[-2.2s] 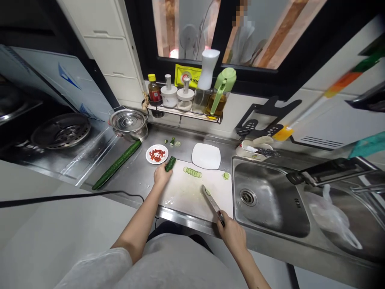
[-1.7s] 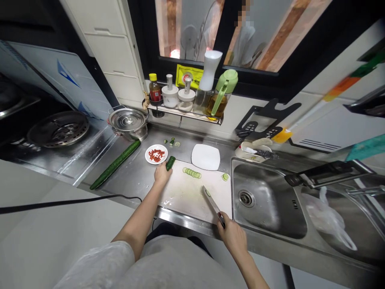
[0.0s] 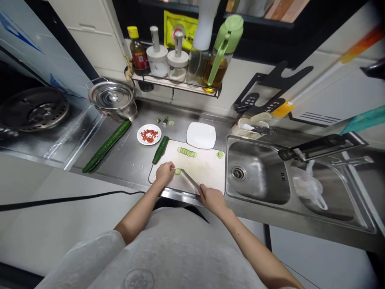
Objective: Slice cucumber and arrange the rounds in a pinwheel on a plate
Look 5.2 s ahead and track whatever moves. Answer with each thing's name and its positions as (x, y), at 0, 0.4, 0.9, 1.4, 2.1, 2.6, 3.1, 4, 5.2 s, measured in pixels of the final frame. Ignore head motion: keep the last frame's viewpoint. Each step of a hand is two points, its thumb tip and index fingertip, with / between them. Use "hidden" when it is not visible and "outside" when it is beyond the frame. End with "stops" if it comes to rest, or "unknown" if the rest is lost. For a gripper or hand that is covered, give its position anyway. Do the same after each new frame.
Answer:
kitchen knife: (192, 181) (188, 181) (188, 180) (188, 181) (194, 186) (198, 184) (205, 181) (213, 184) (191, 182)
cucumber slice: (177, 172) (177, 172) (177, 171) (177, 171) (179, 171) (175, 170) (172, 169) (166, 166) (166, 166)
cucumber slice: (180, 150) (180, 150) (180, 150) (180, 150) (180, 150) (180, 150) (180, 150) hidden (181, 171)
left hand: (172, 170)/(174, 169) (172, 170)/(174, 169) (173, 170)/(175, 169) (173, 170)/(175, 169) (176, 171)/(177, 169) (170, 167)/(173, 168) (169, 163)/(172, 162) (193, 154)/(194, 154) (176, 167)/(178, 168)
right hand: (200, 190)/(201, 190) (196, 189)/(197, 188) (197, 189)/(196, 188) (198, 191)/(196, 189) (204, 197)/(203, 197) (206, 193)/(205, 192) (211, 191)/(210, 191) (218, 196)/(218, 196) (199, 191)/(199, 192)

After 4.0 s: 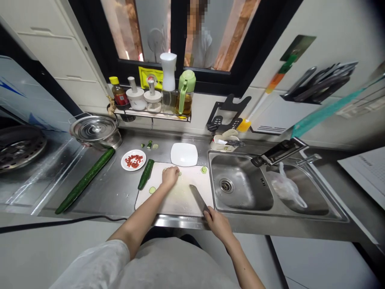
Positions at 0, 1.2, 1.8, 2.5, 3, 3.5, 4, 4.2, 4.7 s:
kitchen knife: (200, 200) (178, 202) (177, 202) (177, 202) (180, 205) (185, 206) (185, 205) (185, 204) (188, 201)
cucumber slice: hidden (167, 192) (167, 192) (167, 192) (168, 192) (164, 197) (152, 190) (152, 189) hidden
left hand: (177, 173)/(179, 173) (162, 189)/(165, 190) (162, 189)/(165, 190) (162, 189)/(165, 189) (164, 191)/(166, 190) (162, 197)/(161, 194) (147, 190)/(148, 188) (147, 190)/(149, 189) (164, 181)/(165, 179)
right hand: (206, 211)/(206, 212) (186, 210)/(187, 211) (186, 209)/(186, 209) (188, 213)/(185, 211) (191, 217)/(190, 217) (194, 217)/(194, 219) (194, 216)/(194, 216) (194, 216)/(194, 216) (197, 213)/(197, 214)

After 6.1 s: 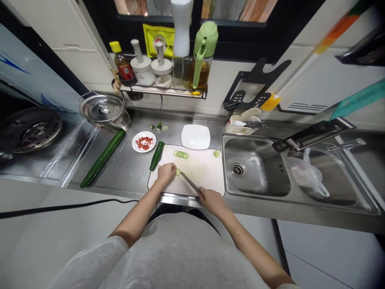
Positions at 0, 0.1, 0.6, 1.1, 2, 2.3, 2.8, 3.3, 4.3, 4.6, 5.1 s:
kitchen knife: (191, 183) (190, 182) (188, 181) (187, 181) (191, 185) (192, 187) (196, 187) (195, 187) (207, 179) (210, 182) (209, 182)
cucumber slice: (177, 172) (177, 172) (177, 171) (177, 172) (178, 172) (178, 172) (166, 175) (163, 172) stops
cucumber slice: (176, 153) (176, 153) (176, 153) (176, 153) (176, 153) (176, 153) (176, 153) (176, 153) (176, 153) (177, 157) (178, 165)
left hand: (173, 170)/(176, 169) (173, 169)/(175, 168) (173, 169)/(175, 169) (173, 169)/(176, 169) (174, 170)/(176, 169) (175, 171)/(177, 170) (165, 175)/(165, 174) (159, 171)/(161, 171) (181, 160)/(181, 157) (185, 156)/(184, 154) (184, 156)/(186, 155)
right hand: (200, 193)/(201, 194) (199, 191)/(199, 192) (195, 188)/(196, 189) (197, 190)/(195, 189) (203, 197)/(200, 194) (203, 198)/(202, 197) (204, 198)/(204, 198) (204, 197)/(204, 197) (213, 191)/(214, 189) (215, 195)/(216, 192) (215, 194)/(215, 191)

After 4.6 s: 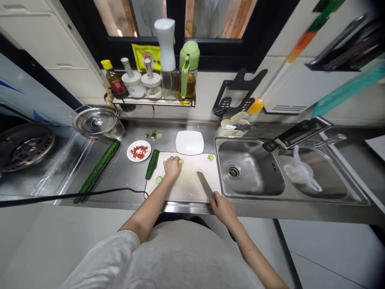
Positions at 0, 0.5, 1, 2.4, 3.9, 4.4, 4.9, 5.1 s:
kitchen knife: (206, 186) (205, 186) (197, 186) (184, 188) (196, 190) (195, 188) (199, 186) (200, 187)
cucumber slice: (172, 164) (174, 171) (176, 178) (174, 179) (172, 181) (159, 179) stops
left hand: (180, 162)/(179, 160) (179, 162)/(181, 161) (170, 177)/(173, 175) (169, 177)/(172, 176) (167, 179)/(169, 179) (156, 179)/(157, 179) (168, 171)/(169, 169) (176, 164)/(176, 160)
right hand: (212, 199)/(213, 196) (212, 198)/(212, 195) (204, 196)/(206, 197) (194, 196)/(191, 194) (204, 201)/(205, 201) (203, 198)/(203, 198) (206, 197)/(207, 198) (207, 196)/(209, 198)

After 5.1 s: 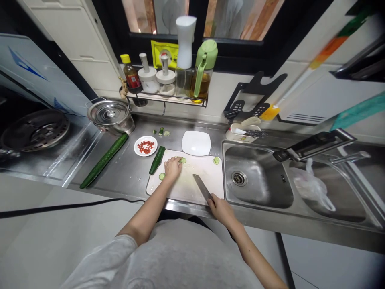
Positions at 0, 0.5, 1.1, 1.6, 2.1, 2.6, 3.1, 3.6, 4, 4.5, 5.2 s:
kitchen knife: (203, 189) (203, 187) (203, 188) (198, 188) (189, 191) (188, 188) (188, 188) (189, 189) (192, 193) (203, 184) (200, 183)
cucumber slice: (177, 159) (180, 162) (183, 165) (179, 180) (178, 179) (178, 179) (178, 179) (178, 179) (178, 180) (179, 179) (162, 176)
left hand: (181, 163)/(181, 159) (182, 160)/(184, 158) (179, 163)/(182, 162) (175, 178)/(178, 177) (173, 177)/(175, 176) (174, 176)/(176, 177) (174, 176)/(176, 177) (174, 177)/(176, 177) (175, 177)/(176, 177) (176, 178)/(177, 178) (160, 177)/(162, 176)
right hand: (209, 199)/(210, 201) (209, 199)/(210, 200) (209, 199)/(210, 201) (205, 200)/(206, 201) (198, 198)/(199, 199) (195, 196)/(196, 197) (197, 196)/(196, 196) (198, 198)/(197, 197) (203, 203)/(202, 202) (208, 197)/(210, 198) (206, 194)/(207, 194)

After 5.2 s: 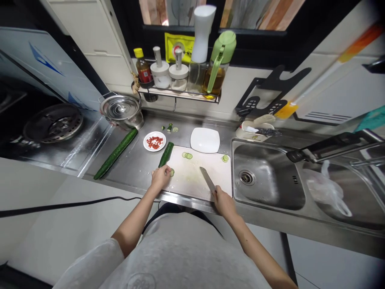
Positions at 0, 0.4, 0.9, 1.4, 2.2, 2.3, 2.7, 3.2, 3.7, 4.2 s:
kitchen knife: (209, 181) (209, 181) (210, 180) (211, 180) (208, 179) (208, 179) (207, 179) (196, 185) (194, 185) (193, 184)
cucumber slice: (185, 155) (185, 155) hidden hidden (190, 171) (189, 173) (186, 175) stops
left hand: (169, 173)/(171, 172) (169, 171)/(170, 173) (187, 159)/(187, 155) (191, 156)/(192, 155) (186, 167)/(190, 168) (185, 170)/(188, 171) (183, 171)/(185, 172) stops
right hand: (214, 192)/(215, 192) (215, 192)/(215, 192) (215, 191)/(216, 191) (216, 190)/(216, 191) (214, 190)/(213, 190) (214, 191)/(213, 190) (214, 191)/(213, 189) (207, 198)/(204, 195) (206, 198)/(201, 194) (204, 197)/(200, 193)

